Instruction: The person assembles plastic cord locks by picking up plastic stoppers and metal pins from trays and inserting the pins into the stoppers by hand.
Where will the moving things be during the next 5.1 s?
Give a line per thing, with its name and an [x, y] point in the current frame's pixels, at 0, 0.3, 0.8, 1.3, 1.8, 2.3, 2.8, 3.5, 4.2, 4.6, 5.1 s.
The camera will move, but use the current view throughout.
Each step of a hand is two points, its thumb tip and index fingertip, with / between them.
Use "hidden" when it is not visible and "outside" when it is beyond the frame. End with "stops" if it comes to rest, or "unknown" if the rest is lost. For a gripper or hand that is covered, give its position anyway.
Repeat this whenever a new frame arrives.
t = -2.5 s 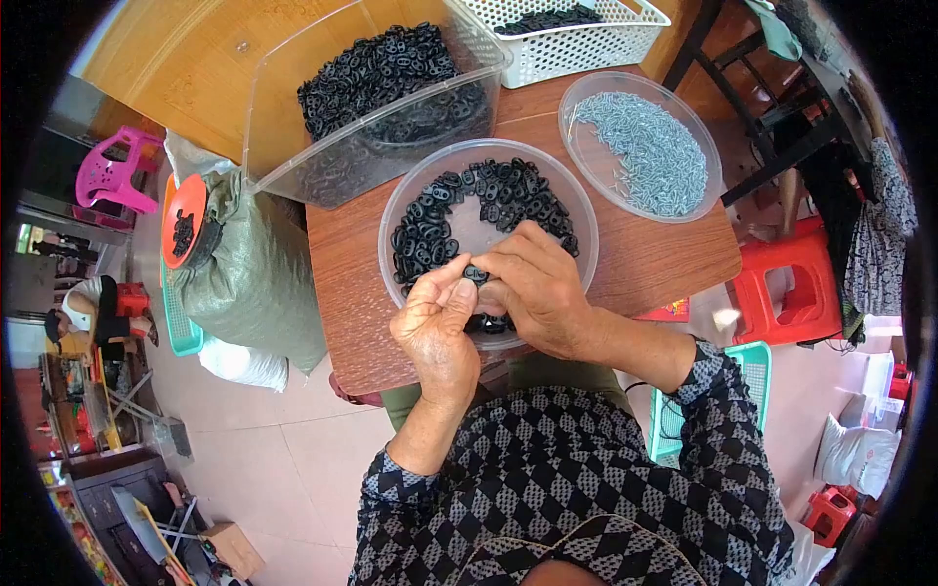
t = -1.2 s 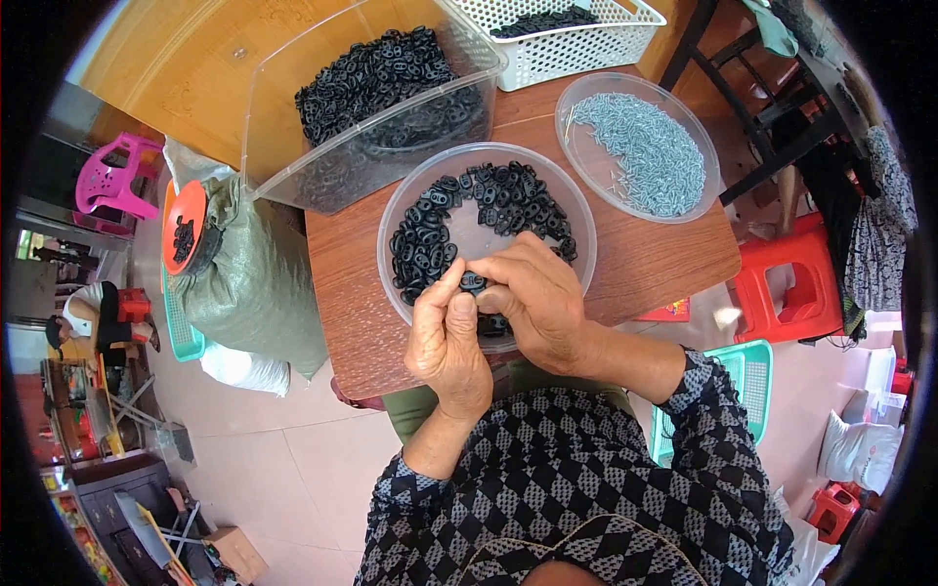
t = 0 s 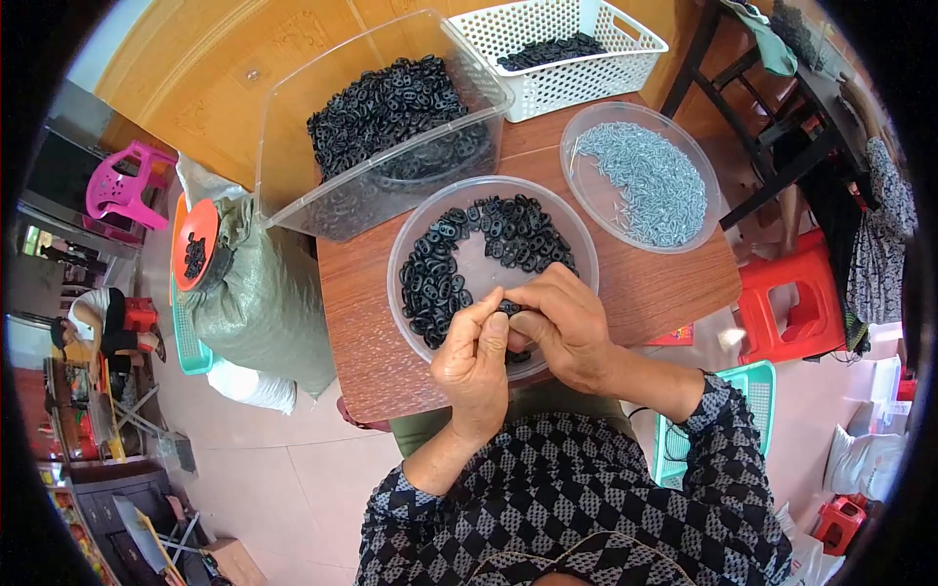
black plastic cord lock: [509, 308] [506, 308] [550, 131] [571, 13] hidden hidden hidden hidden hidden hidden hidden
black plastic cord lock body: hidden hidden hidden hidden hidden hidden hidden [475, 264] [469, 287] [455, 298] [464, 302]
left hand: [499, 319]/[498, 297] [499, 315]/[500, 295] [443, 236]/[450, 222] [403, 244]/[419, 214] [435, 297]/[438, 272] [433, 304]/[432, 280] [429, 309]/[427, 289] [434, 314]/[437, 294] [466, 290]/[469, 287] [452, 298]/[455, 296] [460, 301]/[464, 298]
right hand: [520, 324]/[517, 300] [520, 323]/[516, 304] [563, 137]/[563, 140] [583, 18]/[582, 17] [532, 130]/[518, 126] [462, 244]/[461, 239] [466, 246]/[468, 239] [483, 258]/[492, 258] [486, 290]/[500, 294] [548, 266]/[547, 258] [547, 243]/[543, 233]

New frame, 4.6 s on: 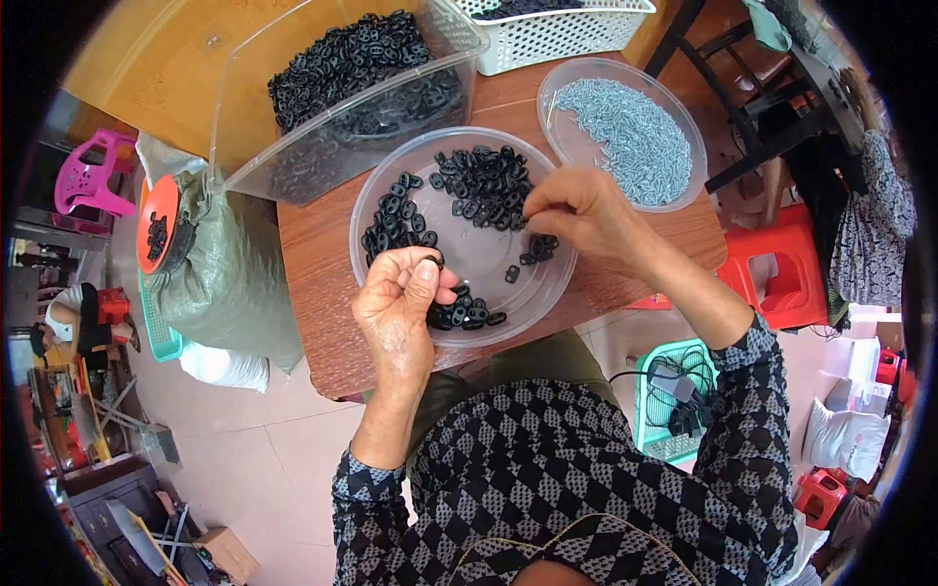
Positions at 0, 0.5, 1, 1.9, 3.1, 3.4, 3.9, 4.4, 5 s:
black plastic cord lock body: [432, 261] [442, 265] [449, 270] [455, 280] [443, 286] [443, 285] stops
left hand: [429, 262]/[432, 259] [438, 264]/[442, 260] [442, 271]/[446, 264] [453, 284]/[456, 276] [441, 287]/[439, 280] unknown
right hand: [535, 225]/[533, 216] [533, 199]/[529, 188] [464, 190]/[455, 182] [490, 179]/[464, 168] [580, 137]/[561, 131] [578, 137]/[564, 132] [598, 152]/[588, 149] [588, 159]/[587, 156] [574, 148]/[580, 148]

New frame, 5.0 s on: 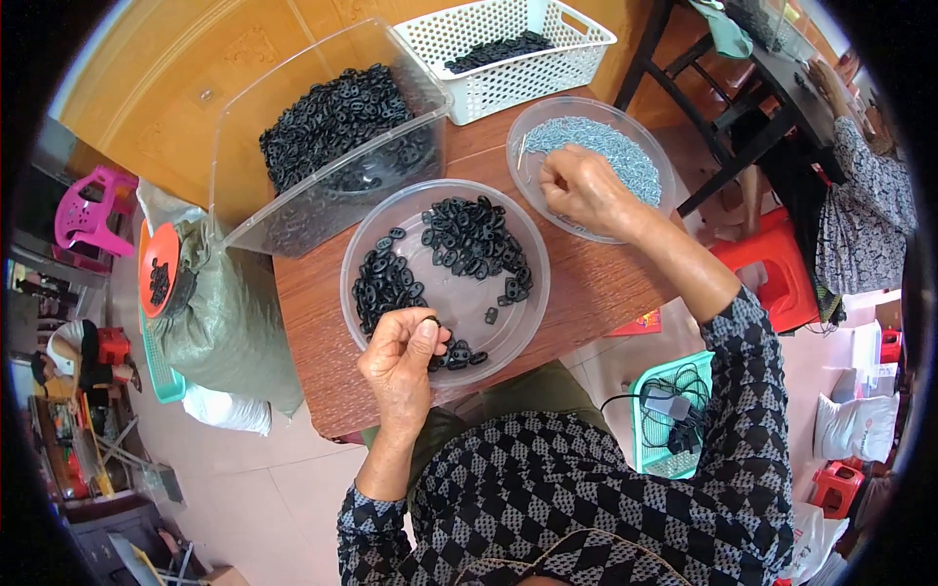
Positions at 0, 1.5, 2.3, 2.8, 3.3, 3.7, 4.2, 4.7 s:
black plastic cord lock body: [431, 321] [435, 304] [439, 305] [430, 308] stops
left hand: [430, 321]/[432, 316] [431, 308]/[436, 300] [438, 309]/[442, 303] [432, 312]/[436, 302] [431, 310]/[438, 302] [430, 304]/[432, 286] stops
right hand: [551, 188]/[556, 188] [451, 306]/[450, 291] [452, 308]/[449, 294] [448, 307]/[447, 298] [446, 303]/[447, 299] [480, 252]/[479, 248] [511, 277]/[504, 270] [507, 308]/[504, 299]

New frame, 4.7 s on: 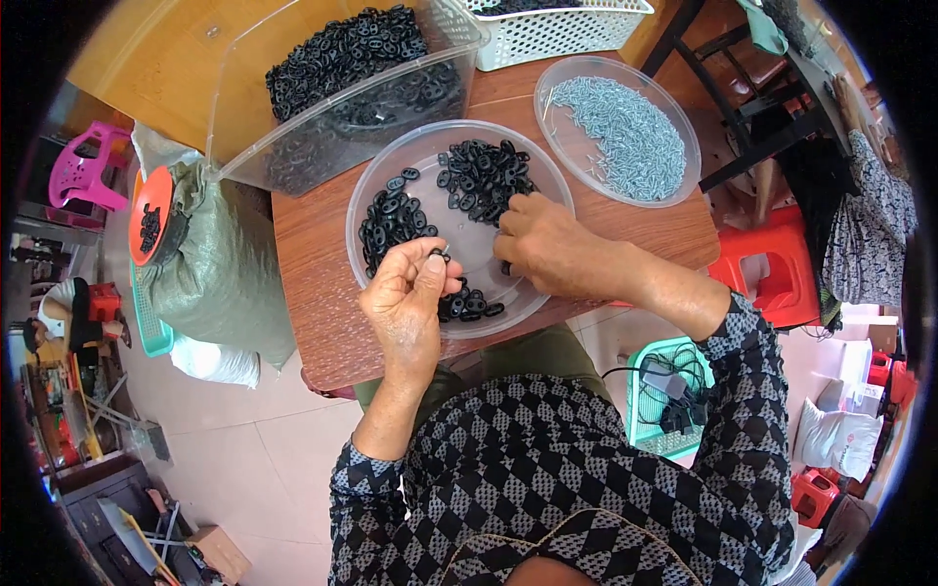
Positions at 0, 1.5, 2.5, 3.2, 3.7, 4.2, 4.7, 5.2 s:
right hand: [517, 267]/[515, 258] [486, 213]/[483, 206] [470, 230]/[458, 222] [463, 230]/[454, 223] [463, 242]/[454, 228] [465, 240]/[452, 233] [465, 235]/[454, 235] [467, 234]/[460, 229]

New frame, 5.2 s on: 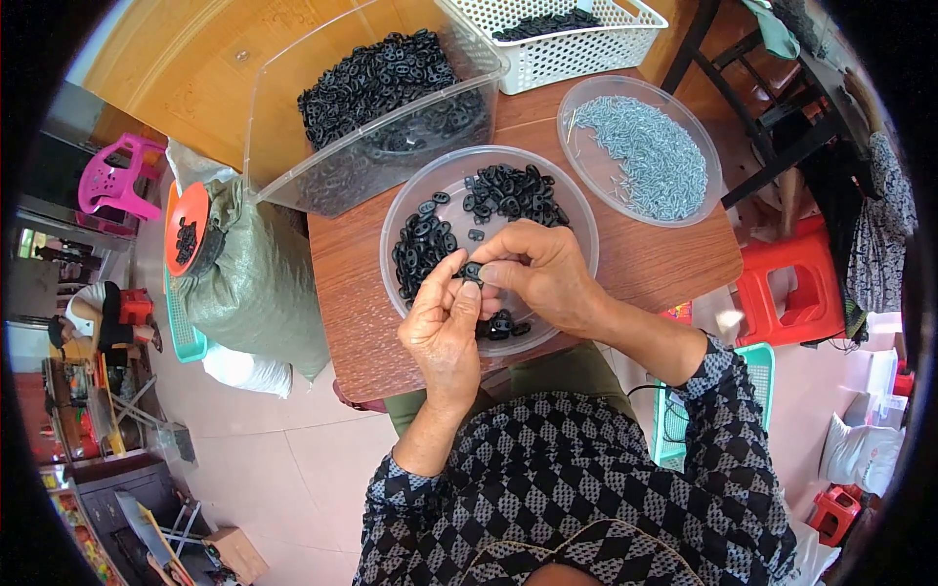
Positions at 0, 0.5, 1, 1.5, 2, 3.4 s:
left hand: [471, 284]/[461, 254] [468, 278]/[462, 254] [463, 274]/[465, 257] [470, 279]/[462, 247] [475, 284]/[462, 253] [448, 295]/[446, 266]
right hand: [487, 270]/[481, 265] [488, 276]/[479, 265] [490, 286]/[482, 256] [492, 284]/[492, 256] [489, 287]/[496, 260] [481, 307]/[485, 276]

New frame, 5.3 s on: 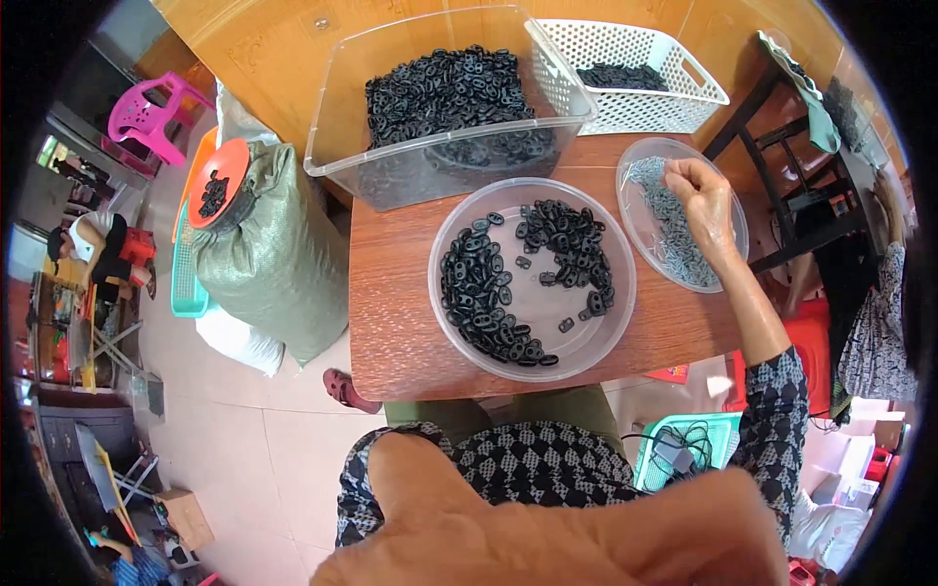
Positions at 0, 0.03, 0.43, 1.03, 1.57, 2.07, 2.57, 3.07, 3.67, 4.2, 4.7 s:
small metal spring pin: hidden hidden hidden hidden hidden [594, 274] [583, 286] [590, 291] [594, 293] [610, 278] [615, 281]
left hand: [403, 550]/[519, 479] [397, 557]/[518, 486] [505, 470]/[621, 380] [526, 294]/[526, 288] [612, 271]/[619, 245] [581, 278]/[580, 270] [573, 285]/[569, 275] [570, 312]/[578, 296] [587, 286]/[586, 277] [551, 267]/[553, 258] [542, 266]/[557, 258]
right hand: [668, 179]/[667, 176] [668, 182]/[666, 179] [645, 208]/[638, 196] [645, 212]/[645, 211] [652, 254]/[645, 258] [605, 276]/[600, 289] [589, 294]/[588, 299] [605, 296]/[605, 290] [605, 301]/[603, 301] [620, 279]/[612, 295] [621, 286]/[619, 290]

